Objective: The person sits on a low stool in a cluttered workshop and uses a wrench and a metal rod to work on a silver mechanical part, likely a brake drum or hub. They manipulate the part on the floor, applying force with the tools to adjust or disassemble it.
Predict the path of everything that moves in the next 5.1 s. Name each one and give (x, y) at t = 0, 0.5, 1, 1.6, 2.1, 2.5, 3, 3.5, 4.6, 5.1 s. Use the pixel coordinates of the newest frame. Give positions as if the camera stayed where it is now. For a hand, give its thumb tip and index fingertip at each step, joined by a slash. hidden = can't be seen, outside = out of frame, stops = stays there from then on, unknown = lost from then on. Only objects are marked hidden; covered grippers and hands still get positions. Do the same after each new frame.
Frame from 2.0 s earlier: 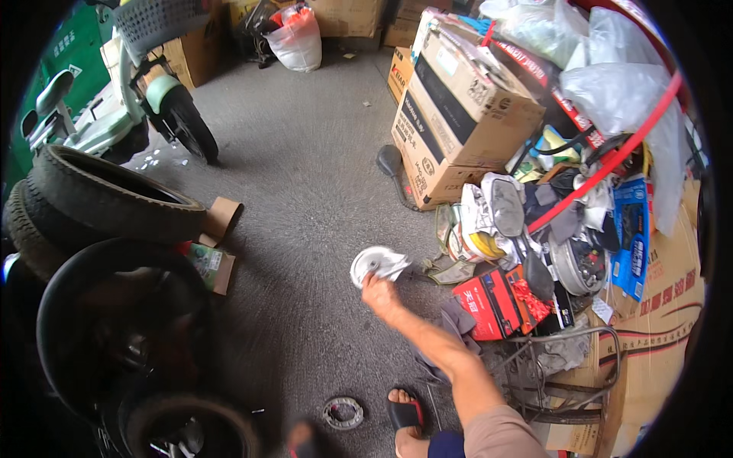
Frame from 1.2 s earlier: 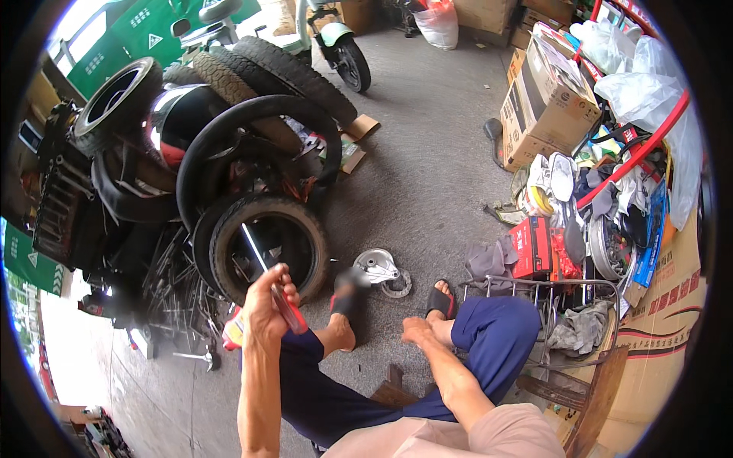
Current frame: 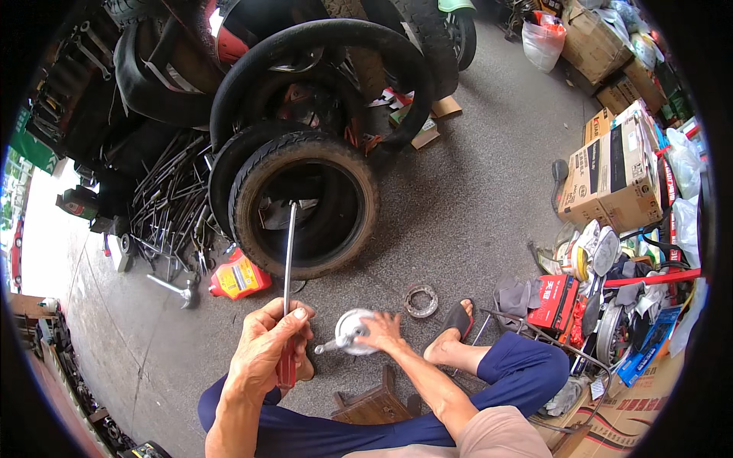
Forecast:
silver brake drum plate: (356, 332) (341, 358) (341, 358) (350, 353) (331, 360) stops
red-handled screwdriver: (286, 298) (256, 316) (251, 312) (228, 340) (229, 333) (256, 328) (247, 326) (258, 329) (212, 324) (195, 332)
metal ring: (420, 301) (420, 301) (420, 301) (420, 301) (420, 301) (419, 301) (362, 336) stops
left hand: (304, 310)/(309, 315) (272, 324)/(280, 330) (264, 320)/(276, 325) (238, 346)/(251, 345) (244, 348)/(255, 346) (273, 339)/(282, 339) (267, 345)/(274, 342) (267, 327)/(270, 326) (220, 320)/(221, 327) (204, 329)/(209, 330)
right hand: (357, 341)/(364, 319) (380, 250)/(385, 244) (380, 296)/(386, 297) (356, 336)/(364, 330) (386, 304)/(398, 286) (386, 305)/(411, 287) (343, 372)/(354, 342) (330, 371)/(337, 352) (554, 344)/(553, 349) (481, 339)/(489, 337)

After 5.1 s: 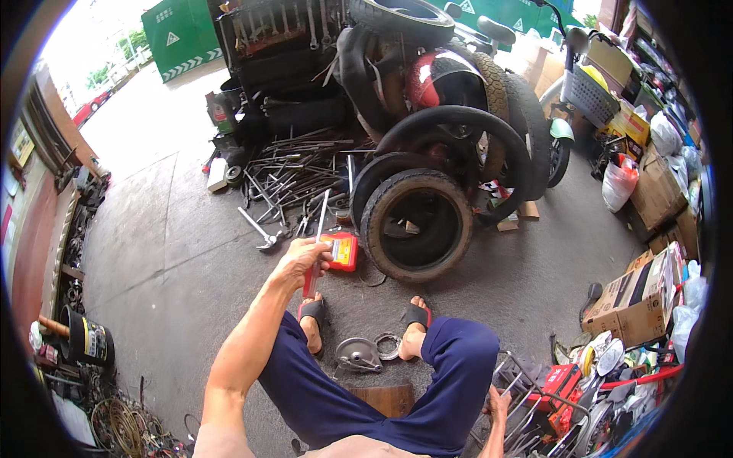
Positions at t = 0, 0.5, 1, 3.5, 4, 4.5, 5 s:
red-handled screwdriver: (317, 243) (309, 242) (280, 247) hidden hidden hidden hidden
metal wire rack: (529, 410) (550, 355) (480, 289) stops
left hand: (329, 244)/(329, 248) (323, 244)/(321, 248) (291, 244)/(293, 251) (271, 184)/(270, 184) (274, 191)/(278, 195) (258, 170)/(264, 174) (292, 214)/(289, 207)
right hand: (490, 387)/(496, 391) (491, 366)/(496, 363) (359, 360)/(370, 345) (352, 15)/(356, 11) (366, 6)/(367, 5) (374, 24)/(371, 30) (362, 19)/(364, 23)

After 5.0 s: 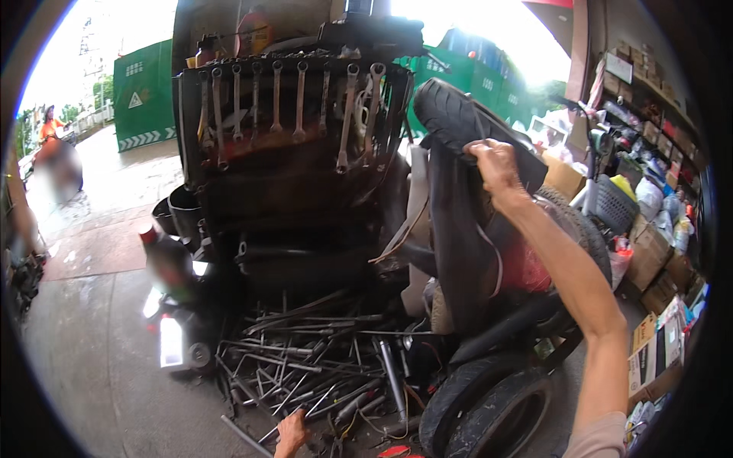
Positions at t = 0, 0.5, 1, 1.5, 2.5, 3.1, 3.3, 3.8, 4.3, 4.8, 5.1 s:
red-handled screwdriver: hidden hidden hidden hidden hidden hidden (301, 420) (440, 437) outside outside outside
left hand: (312, 429)/(304, 417) (315, 429)/(310, 418) (322, 424)/(314, 411) (320, 426)/(313, 411) (315, 427)/(309, 411) (308, 424)/(305, 419) (309, 432)/(303, 431) (451, 452)/(448, 457) outside outside unknown
right hand: (473, 146)/(469, 152) (425, 109)/(428, 115) (431, 100)/(436, 101) (429, 103)/(438, 103) (427, 173)/(429, 169) (531, 433)/(539, 438) outside unknown

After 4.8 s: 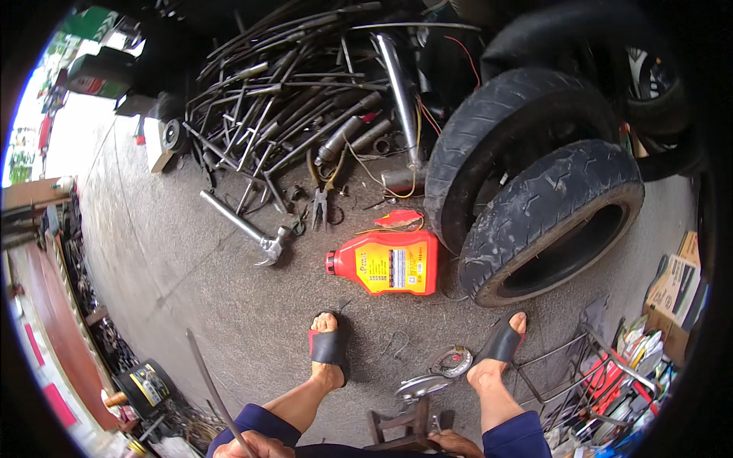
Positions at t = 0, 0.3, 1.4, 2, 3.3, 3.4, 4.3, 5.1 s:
red-handled screwdriver: (227, 418) outside (403, 429) (477, 447) outside outside outside (519, 394)
low wooden stool: (407, 431) (397, 421) hidden (395, 417) (395, 417) (395, 417) hidden hidden
silver wrenches: hidden (431, 416) hidden (422, 389) outside outside outside hidden
left hand: outside/(288, 457) outside (428, 441)/(421, 428) outside outside outside (266, 218)/(264, 212) (259, 196)/(248, 181)

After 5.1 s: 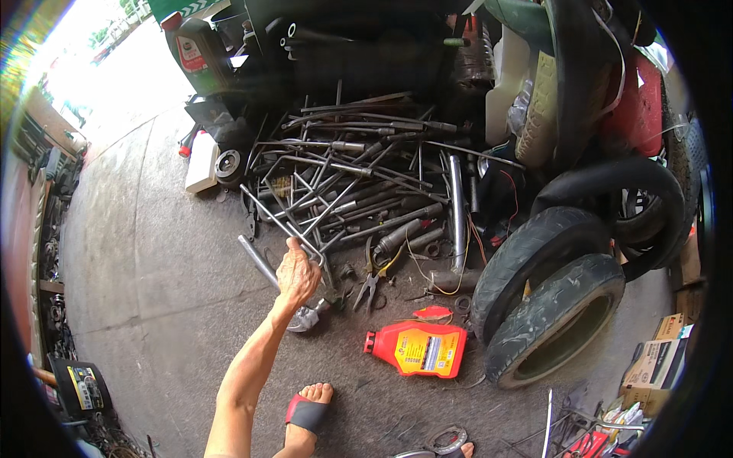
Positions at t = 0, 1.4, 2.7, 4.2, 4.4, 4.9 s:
red-handled screwdriver: (546, 433) (543, 438) hidden outside outside outside
T-handle socket wrench: (275, 220) (347, 400) outside (387, 441) (379, 431) (363, 419)
left hand: (306, 262)/(298, 244) (243, 347)/(255, 351) outside (323, 450)/(325, 449) (326, 437)/(327, 437) (341, 439)/(324, 433)

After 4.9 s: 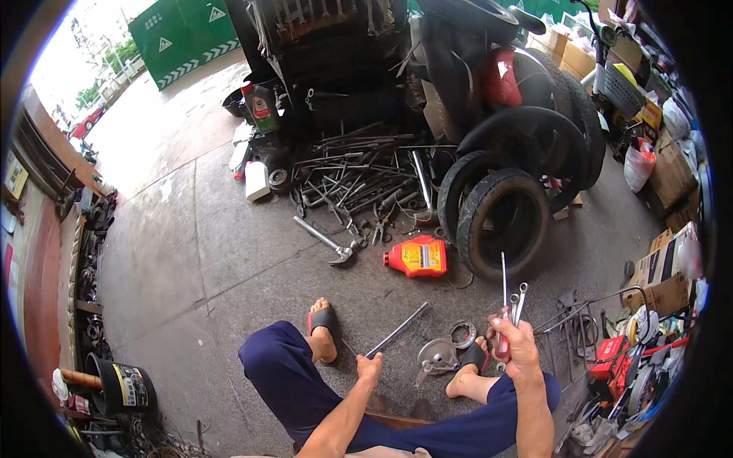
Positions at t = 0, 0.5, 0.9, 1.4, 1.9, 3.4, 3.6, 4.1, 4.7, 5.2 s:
red-handled screwdriver: (505, 307) (487, 302) (466, 322) (315, 314) (316, 325) hidden hidden hidden hidden hidden
silver wrenches: (518, 309) (500, 305) (488, 327) (351, 346) (334, 322) hidden hidden hidden hidden hidden
T-handle socket wrench: (392, 334) (383, 348) stops
thin metal rod: (418, 145) (418, 145) (418, 145) (418, 145) (418, 145) (418, 145) (418, 145) (418, 145) (424, 151) (429, 157)
left hand: (378, 353)/(364, 357) (382, 318)/(389, 319) (322, 270)/(330, 272) (323, 291)/(350, 303) (339, 316)/(340, 326) (282, 205)/(285, 210) (284, 202)/(286, 207) (304, 200)/(304, 208) (277, 217)/(287, 225) (333, 322)/(331, 325)
right hand: (496, 320)/(491, 321) (482, 317)/(484, 324) (459, 343)/(456, 339) (333, 351)/(339, 351) (345, 327)/(336, 336) (328, 154)/(332, 145) (323, 152)/(323, 135) (326, 151)/(329, 145) (420, 162)/(425, 151) (409, 155)/(410, 157)

